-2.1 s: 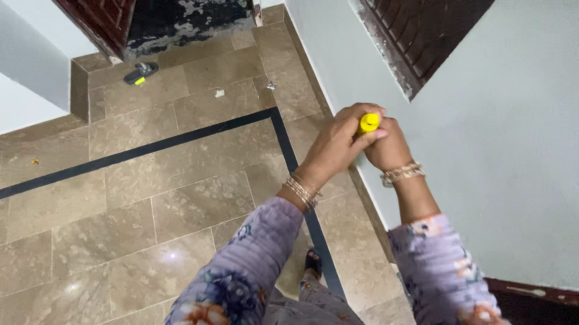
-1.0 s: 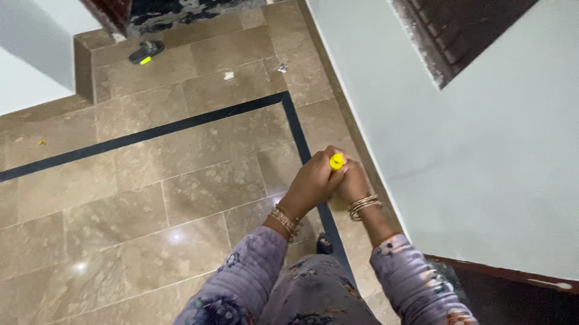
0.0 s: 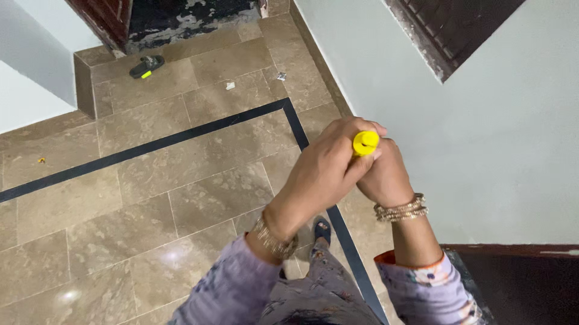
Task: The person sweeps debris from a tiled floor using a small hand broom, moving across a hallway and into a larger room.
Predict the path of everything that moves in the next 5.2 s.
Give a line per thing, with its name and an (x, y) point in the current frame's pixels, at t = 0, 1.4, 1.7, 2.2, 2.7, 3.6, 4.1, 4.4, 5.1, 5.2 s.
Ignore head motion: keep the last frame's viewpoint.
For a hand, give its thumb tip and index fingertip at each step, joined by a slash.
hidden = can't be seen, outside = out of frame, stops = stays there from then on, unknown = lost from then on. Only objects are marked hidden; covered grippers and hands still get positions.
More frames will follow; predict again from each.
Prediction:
broom with yellow grip and striped handle: (365, 144) (371, 12) (363, 44) (342, 49) (288, 80) (305, 23) outside outside outside outside
left hand: (378, 150)/(375, 135) (392, 13)/(388, 4) (377, 39)/(373, 36) (354, 31)/(351, 26) (283, 73)/(280, 61) (310, 1)/outside outside outside outside outside
right hand: (346, 159)/(348, 148) (356, 52)/(356, 37) (356, 68)/(356, 65) (339, 65)/(339, 61) (267, 107)/(268, 95) (308, 46)/(305, 41) (295, 13)/(294, 8) outside outside outside

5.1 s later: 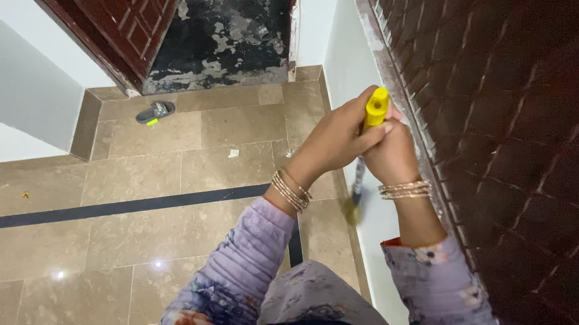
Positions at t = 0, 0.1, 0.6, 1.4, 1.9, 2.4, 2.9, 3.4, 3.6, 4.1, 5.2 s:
broom with yellow grip and striped handle: (375, 111) (371, 117) (388, 94) (347, 134) (265, 199) (192, 212) (223, 218) (294, 172) (307, 151) (295, 145) (290, 111)
left hand: (390, 128)/(380, 85) (379, 134)/(375, 100) (392, 122)/(386, 64) (348, 144)/(349, 124) (255, 217)/(253, 196) (165, 245)/(162, 206) (208, 258)/(211, 240) (288, 179)/(291, 162) (302, 150)/(309, 132) (297, 142)/(294, 128) (293, 106)/(290, 97)
right hand: (362, 134)/(362, 123) (356, 133)/(355, 127) (370, 114)/(363, 101) (333, 141)/(335, 134) (249, 213)/(250, 199) (164, 223)/(173, 199) (231, 229)/(234, 219) (292, 174)/(294, 167) (301, 153)/(303, 145) (287, 152)/(287, 142) (289, 120)/(288, 112)

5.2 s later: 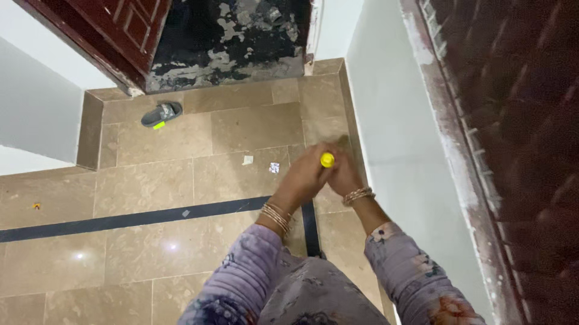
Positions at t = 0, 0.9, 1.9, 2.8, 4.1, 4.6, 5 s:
broom with yellow grip and striped handle: (327, 160) (320, 21) outside (342, 14) (358, 46) (343, 87) (326, 128)
left hand: (336, 165)/(331, 152) (325, 42)/outside outside outside (367, 32)/(367, 10) (332, 84)/(334, 59) (324, 122)/(324, 109)
right hand: (322, 162)/(321, 152) (308, 71)/(314, 52) outside (339, 35)/(340, 30) (345, 60)/(346, 53) (320, 94)/(318, 86) (323, 135)/(325, 132)

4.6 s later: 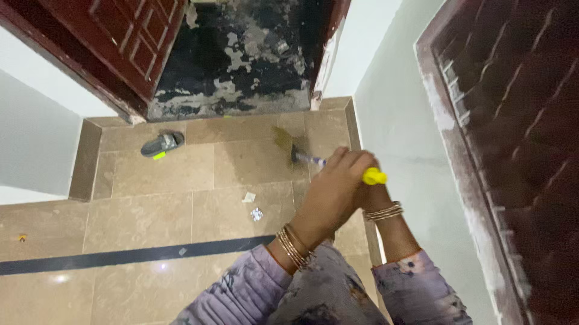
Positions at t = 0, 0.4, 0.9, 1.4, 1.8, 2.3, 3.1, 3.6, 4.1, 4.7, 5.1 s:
broom with yellow grip and striped handle: (372, 176) (348, 209) (393, 280) (335, 308) (299, 324) outside (205, 292) (242, 275) (281, 182) (265, 137) (249, 44)
left hand: (366, 186)/(371, 164) (354, 221)/(355, 208) (389, 312)/(396, 293) outside/(341, 323) outside outside (170, 323)/(167, 311) outside/(199, 308) (277, 195)/(272, 183) (252, 146)/(244, 129) (256, 50)/(241, 18)
right hand: (341, 169)/(339, 159) (341, 204)/(343, 200) (355, 256)/(360, 240) (322, 295)/(327, 288) (256, 324)/(261, 305) outside/(267, 307) (169, 305)/(167, 298) (234, 264)/(235, 244) (272, 189)/(271, 176) (241, 164)/(241, 149) (241, 78)/(242, 64)

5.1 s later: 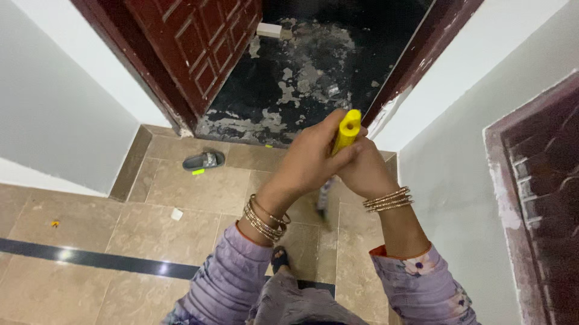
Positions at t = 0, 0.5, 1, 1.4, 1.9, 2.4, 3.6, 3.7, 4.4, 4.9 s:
broom with yellow grip and striped handle: (346, 133) (313, 142) (305, 120) (339, 57) (341, 82) (354, 7) outside outside outside outside
left hand: (360, 149)/(352, 117) (318, 142)/(315, 134) (290, 120)/(289, 114) (356, 61)/(338, 39) (357, 78)/(344, 69) (331, 21)/(324, 19) (247, 33)/(245, 34) (245, 29)/(242, 29) (223, 29)/(221, 31) (224, 4)/(222, 6)
right hand: (326, 155)/(328, 141) (306, 156)/(309, 137) (266, 143)/(271, 145) (321, 92)/(322, 89) (323, 107)/(322, 104) (335, 29)/(332, 23) outside outside (233, 8)/(231, 2) outside

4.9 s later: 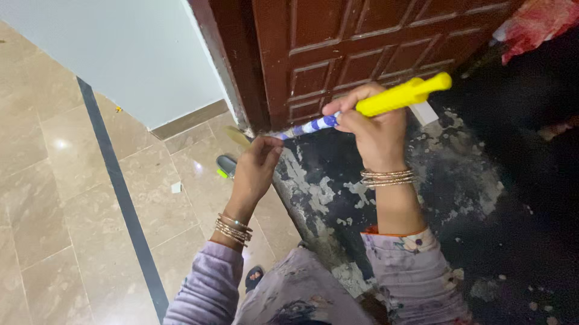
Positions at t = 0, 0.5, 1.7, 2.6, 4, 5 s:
broom with yellow grip and striped handle: (375, 105) (318, 114) (277, 117) (241, 110) (234, 141) (267, 141)
left hand: (279, 148)/(278, 144) (253, 152)/(250, 146) (212, 166)/(212, 162) (156, 153)/(157, 148) (149, 158)/(151, 154) (184, 163)/(186, 153)
right hand: (341, 115)/(344, 105) (306, 126)/(304, 124) (269, 129)/(266, 127) (230, 123)/(226, 119) (220, 143)/(220, 140) (252, 147)/(254, 146)

